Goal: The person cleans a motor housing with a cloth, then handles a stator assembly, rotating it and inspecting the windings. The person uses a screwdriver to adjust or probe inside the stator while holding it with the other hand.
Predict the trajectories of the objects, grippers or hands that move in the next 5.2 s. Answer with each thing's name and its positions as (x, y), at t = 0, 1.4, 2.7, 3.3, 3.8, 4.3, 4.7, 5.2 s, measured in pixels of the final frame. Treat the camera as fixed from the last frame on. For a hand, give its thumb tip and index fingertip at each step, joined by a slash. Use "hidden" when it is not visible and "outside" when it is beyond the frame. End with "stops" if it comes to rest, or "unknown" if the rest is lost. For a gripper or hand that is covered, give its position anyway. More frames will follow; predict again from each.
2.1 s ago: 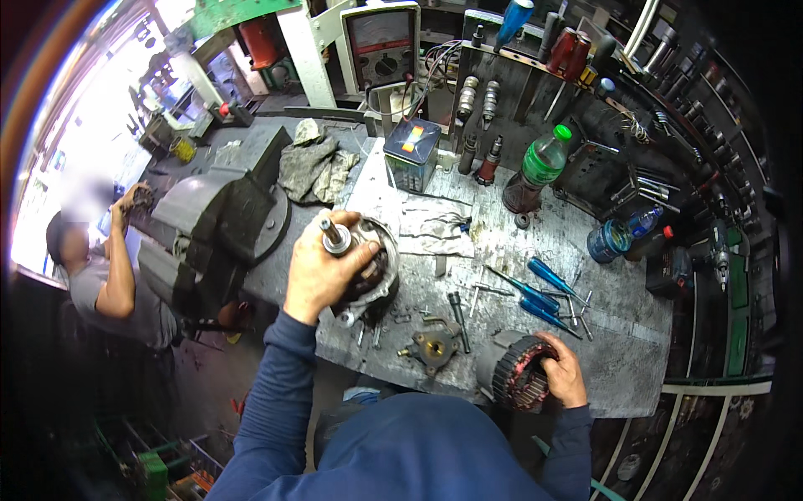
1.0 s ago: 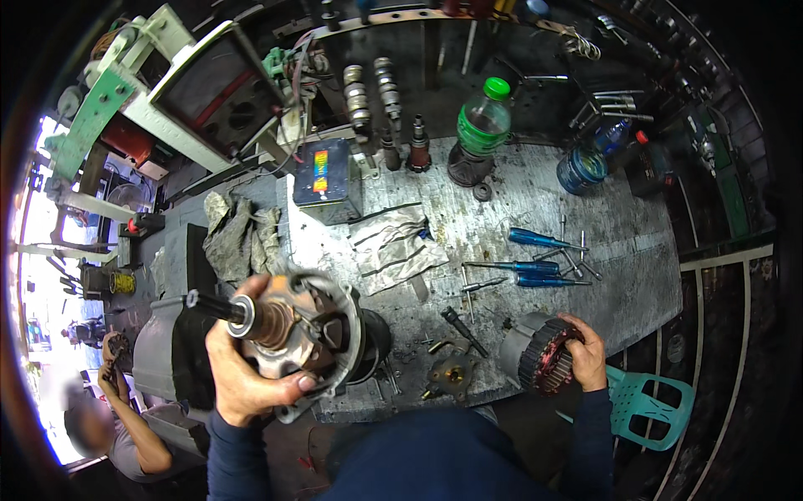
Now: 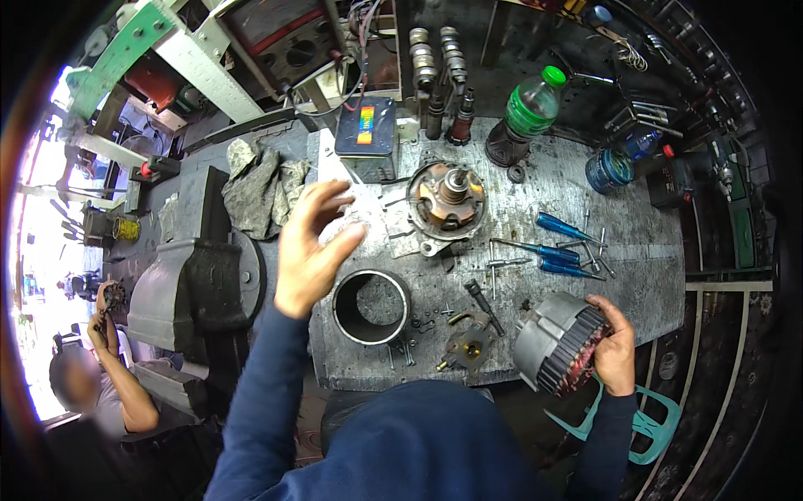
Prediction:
stator assembly with copper windings: (561, 344) (360, 310) (352, 324) (378, 320) (370, 326) (366, 327) (371, 325) (371, 322)
left hand: (364, 235)/(345, 188) (314, 329)/(330, 257) (296, 334)/(306, 274) (332, 313)/(346, 263) (303, 318)/(322, 262) (322, 343)/(325, 277) (328, 349)/(310, 290) (341, 362)/(320, 346)
right hand: (594, 340)/(586, 298) (398, 285)/(395, 233) (389, 260)/(367, 238) (428, 281)/(409, 246) (431, 293)/(415, 249) (422, 284)/(393, 254) (404, 243)/(368, 237) (441, 296)/(447, 288)

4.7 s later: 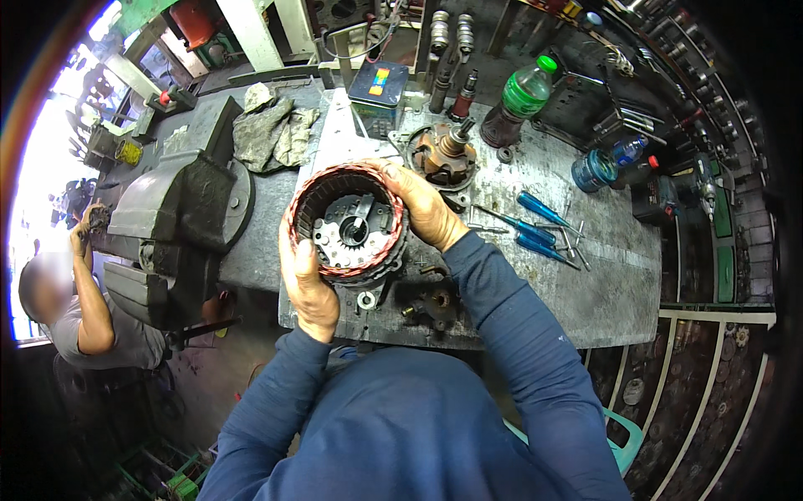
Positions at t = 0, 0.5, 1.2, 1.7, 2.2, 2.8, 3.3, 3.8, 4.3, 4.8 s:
left hand: (302, 246)/(297, 202) (308, 297)/(290, 280) (368, 337)/(386, 321) (348, 310)/(363, 291) (318, 314)/(314, 268) (269, 295)/(269, 279) (264, 285)/(264, 270) (263, 279)/(264, 264) (266, 280)/(266, 266) (272, 287)/(271, 271)
right hand: (394, 166)/(362, 165) (417, 256)/(424, 250) (388, 342)/(392, 327) (364, 310)/(361, 290) (351, 313)/(336, 300) (411, 217)/(405, 205) (419, 220)/(414, 208) (420, 219)/(414, 209) (414, 212)/(415, 208) (410, 185)/(416, 172)

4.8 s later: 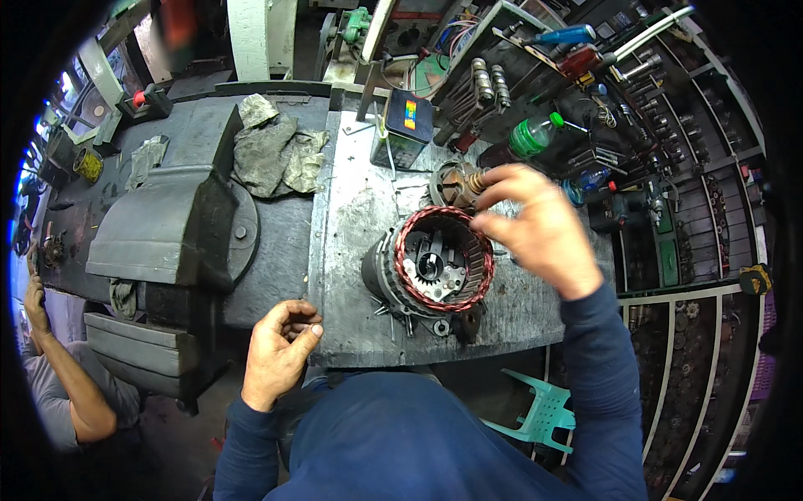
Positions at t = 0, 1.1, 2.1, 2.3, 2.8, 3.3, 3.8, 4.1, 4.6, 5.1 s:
blue-handled screwdriver: (532, 234) (532, 234) (532, 234) (532, 234) (523, 228) (529, 213) (548, 245) (531, 242) (532, 237) (513, 177)
small metal screw: hidden hidden (418, 339) (423, 343) (433, 350) (448, 337) (458, 277) (445, 283) (448, 280) hidden
left hand: (319, 327)/(312, 311) (449, 324)/(371, 236) (405, 337)/(400, 304) (409, 348)/(417, 343) (433, 355)/(427, 346) (446, 345)/(438, 331) (452, 293)/(452, 264) (442, 293)/(446, 272) (443, 288)/(450, 267) (439, 233)/(436, 219)
right hand: (485, 227)/(486, 215) (483, 241)/(484, 240) (435, 336)/(431, 325) (419, 370)/(417, 355) (538, 235)/(537, 232) (537, 221)/(542, 203) (626, 244)/(626, 205) (609, 236)/(606, 202) (616, 240)/(619, 198) (578, 189)/(588, 145)

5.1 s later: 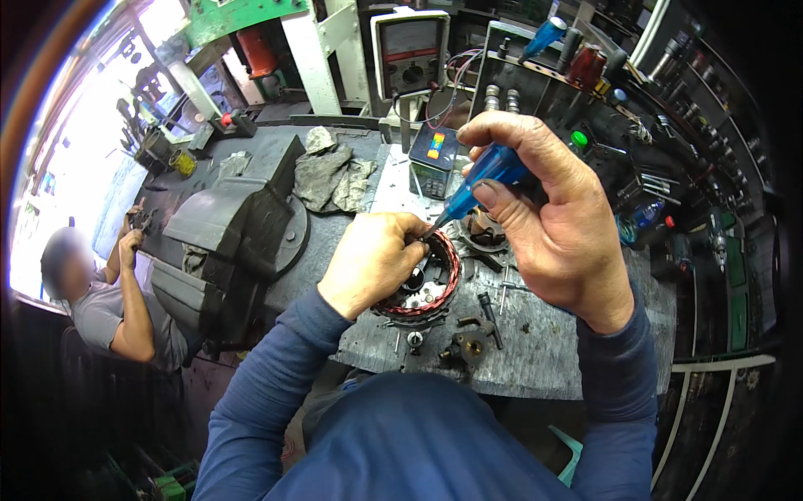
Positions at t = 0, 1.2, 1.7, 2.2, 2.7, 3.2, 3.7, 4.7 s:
blue-handled screwdriver: (474, 190) (415, 209) (405, 211) (409, 210) (414, 200) (464, 222) (462, 230) (450, 222)
left hand: (419, 247)/(419, 235) (407, 253)/(412, 257) (409, 247)/(411, 248) (412, 246)/(416, 250) (382, 308)/(355, 249) (427, 338)/(371, 237) stops
right hand: (474, 180)/(462, 129) (431, 212)/(396, 185) (414, 209)/(383, 182) (419, 209)/(387, 183) (414, 211)/(400, 169) (435, 197)/(421, 153) (411, 203)/(426, 166) (410, 211)/(415, 171)

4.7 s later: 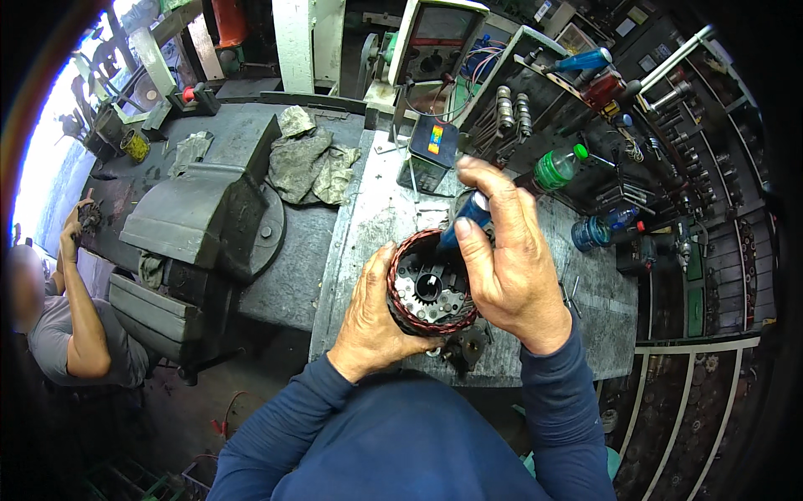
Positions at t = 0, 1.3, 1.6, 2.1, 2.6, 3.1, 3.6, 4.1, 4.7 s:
blue-handled screwdriver: (462, 225) (463, 232) (462, 224) (457, 221) (464, 224) (464, 219) (477, 231) (495, 242) (487, 243)
right hand: (455, 225)/(466, 182) (464, 221)/(469, 177) (459, 218)/(464, 176) (456, 205)/(456, 161) (460, 206)/(470, 177) (456, 215)/(455, 165) (480, 207)/(481, 167) (503, 225)/(507, 188) (485, 247)/(471, 210)

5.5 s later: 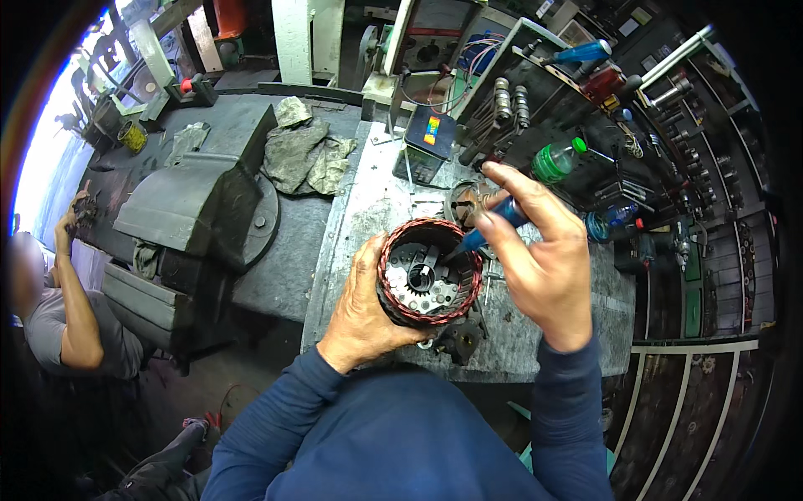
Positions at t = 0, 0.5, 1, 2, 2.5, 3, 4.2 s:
blue-handled screwdriver: (488, 227) (465, 214) (483, 202) (488, 214) (496, 213) (506, 205) (492, 234)
left hand: (430, 334)/(380, 231) (426, 327)/(381, 226) (474, 239)/(462, 212) (469, 245)/(483, 205) (473, 251)/(489, 200) (478, 243)/(491, 194) (407, 338)/(414, 308)
right hand: (492, 214)/(494, 158) (453, 226)/(452, 167) (457, 209)/(487, 184) (491, 228)/(502, 181) (486, 226)/(506, 186) (497, 222)/(511, 180) (475, 226)/(510, 199)

